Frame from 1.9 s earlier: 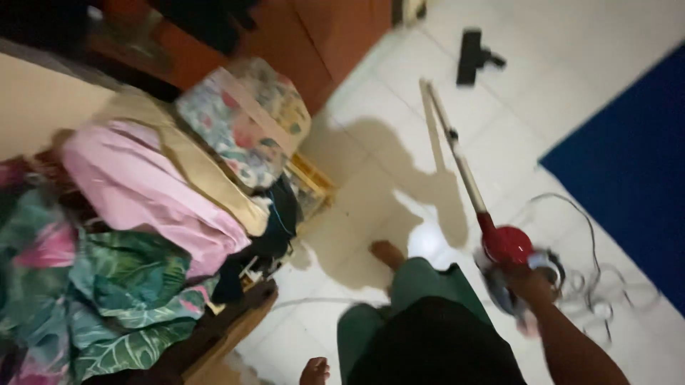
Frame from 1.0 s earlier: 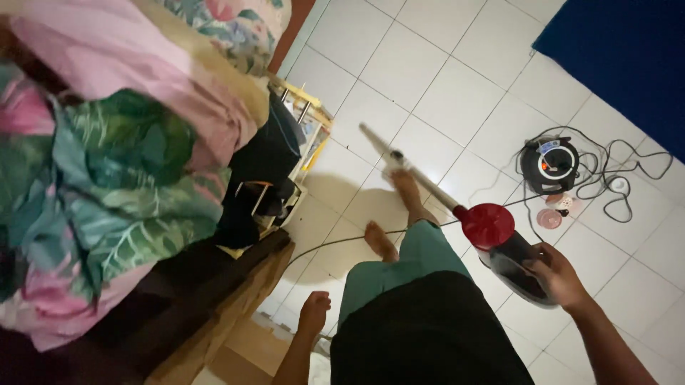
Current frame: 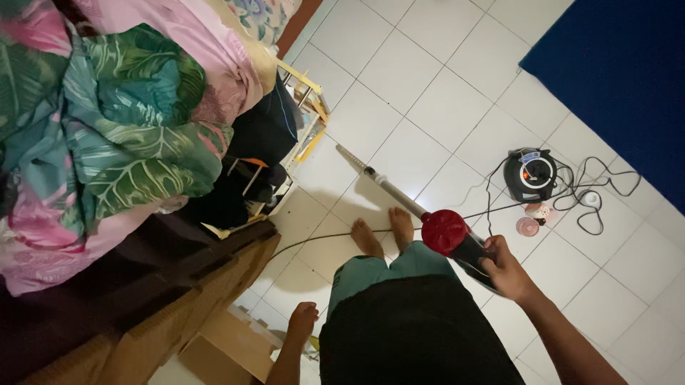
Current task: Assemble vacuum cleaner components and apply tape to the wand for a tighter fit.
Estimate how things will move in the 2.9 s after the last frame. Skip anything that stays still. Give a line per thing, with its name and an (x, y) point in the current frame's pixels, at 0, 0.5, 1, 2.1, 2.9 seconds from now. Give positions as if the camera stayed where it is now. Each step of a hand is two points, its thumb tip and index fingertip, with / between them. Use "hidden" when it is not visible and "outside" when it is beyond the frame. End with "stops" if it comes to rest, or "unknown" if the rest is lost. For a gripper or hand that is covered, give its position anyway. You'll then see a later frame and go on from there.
red and grey handheld vacuum body: (453, 238) (424, 232) (439, 233) (417, 226) (454, 234)
silver telescopic vacuum wand: (381, 181) (352, 189) (360, 195) (349, 184) (375, 174)
right hand: (483, 260)/(487, 248) (453, 249)/(458, 236) (471, 249)/(475, 237) (442, 239)/(449, 228) (479, 257)/(484, 247)

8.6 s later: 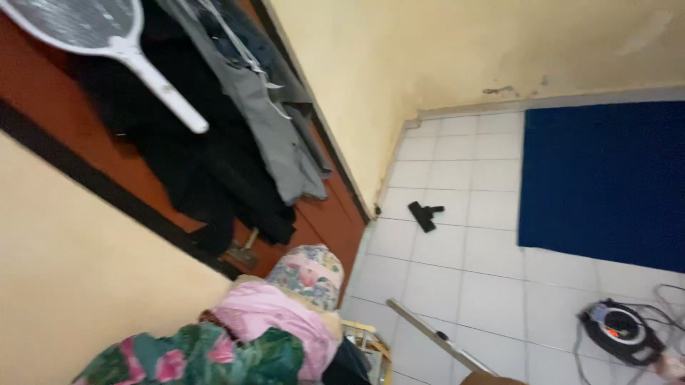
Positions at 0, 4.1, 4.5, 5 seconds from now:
red and grey handheld vacuum body: hidden hidden (536, 368) (557, 381)

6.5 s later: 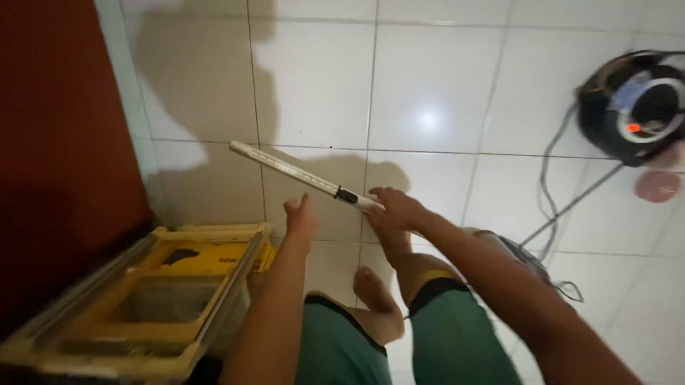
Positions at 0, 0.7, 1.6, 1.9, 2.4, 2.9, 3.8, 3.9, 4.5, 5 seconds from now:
silver telescopic vacuum wand: (347, 197) (360, 181) (389, 181) (385, 196) (395, 214) (403, 221) (408, 213) (408, 212) (404, 200) (397, 175)
left hand: (308, 194)/(298, 199) (324, 133)/(332, 147) (291, 60)/(293, 62) (276, 77)/(277, 67) (326, 133)/(327, 122) (336, 144)/(343, 144) (331, 123)/(333, 125) (327, 117)/(322, 109) (367, 146)/(372, 147) (349, 105)/(352, 114)
right hand: (370, 208)/(372, 189) (365, 181)/(367, 193) (393, 181)/(389, 195) (393, 196)/(388, 211) (390, 198)/(390, 214) (400, 208)/(401, 225) (406, 203)/(402, 220) (412, 200)/(397, 215) (399, 190)/(398, 194) (413, 219)/(421, 211)

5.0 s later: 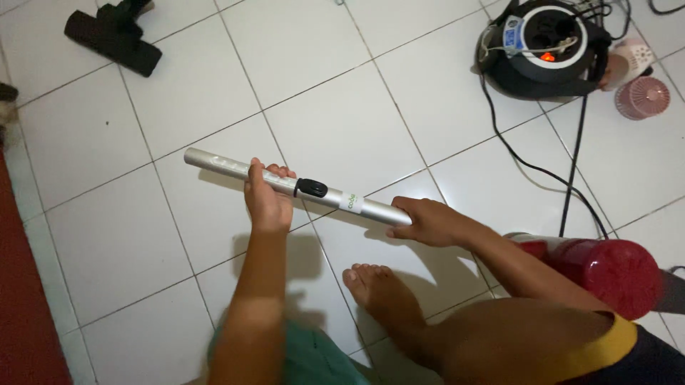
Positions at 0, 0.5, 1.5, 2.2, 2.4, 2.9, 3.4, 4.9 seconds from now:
red and grey handheld vacuum body: (608, 278) (608, 278) (542, 256) (533, 265) (523, 269) (501, 278) (512, 280) (463, 261)
silver telescopic vacuum wand: (340, 199) (345, 178) (280, 165) (276, 182) (267, 184) (252, 183) (196, 192) (223, 201)
left hand: (255, 161)/(263, 168) (320, 152)/(315, 156) (255, 137)/(257, 144) (301, 170)/(299, 180) (293, 173)/(291, 184) (278, 174)/(272, 180) (213, 174)/(212, 195) (205, 178)/(223, 195)
right hand: (389, 236)/(395, 225) (386, 217)/(400, 199) (486, 230)/(489, 194) (437, 236)/(429, 231) (425, 240)/(426, 239) (406, 244)/(404, 241) (419, 243)/(415, 243) (368, 262)/(380, 248)

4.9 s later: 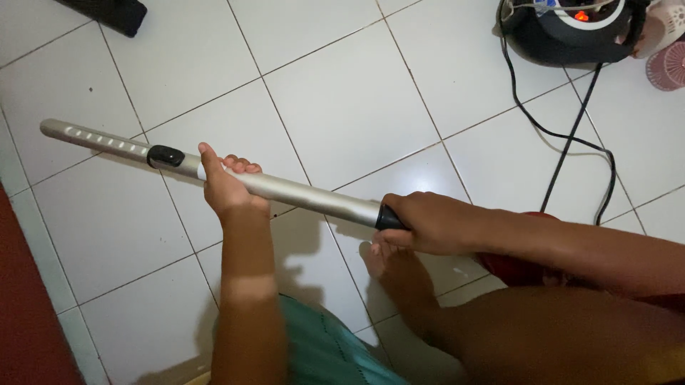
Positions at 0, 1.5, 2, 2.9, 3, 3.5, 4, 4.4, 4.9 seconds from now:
silver telescopic vacuum wand: (219, 174) (381, 116) (382, 120) (303, 219) (295, 228) (272, 238) (231, 243) (222, 245) (210, 255)
left hand: (198, 148)/(219, 166) (208, 154)/(220, 157) (225, 159)/(237, 157) (229, 166)/(247, 166) (229, 165)/(253, 164) (222, 159)/(240, 161) (254, 150)/(266, 125) (267, 153)/(268, 130) (274, 154)/(271, 127)
right hand: (380, 241)/(392, 224) (439, 203)/(436, 184) (385, 259)/(378, 238) outside/(381, 360) outside outside outside/(253, 336) outside/(229, 356) outside/(223, 379)

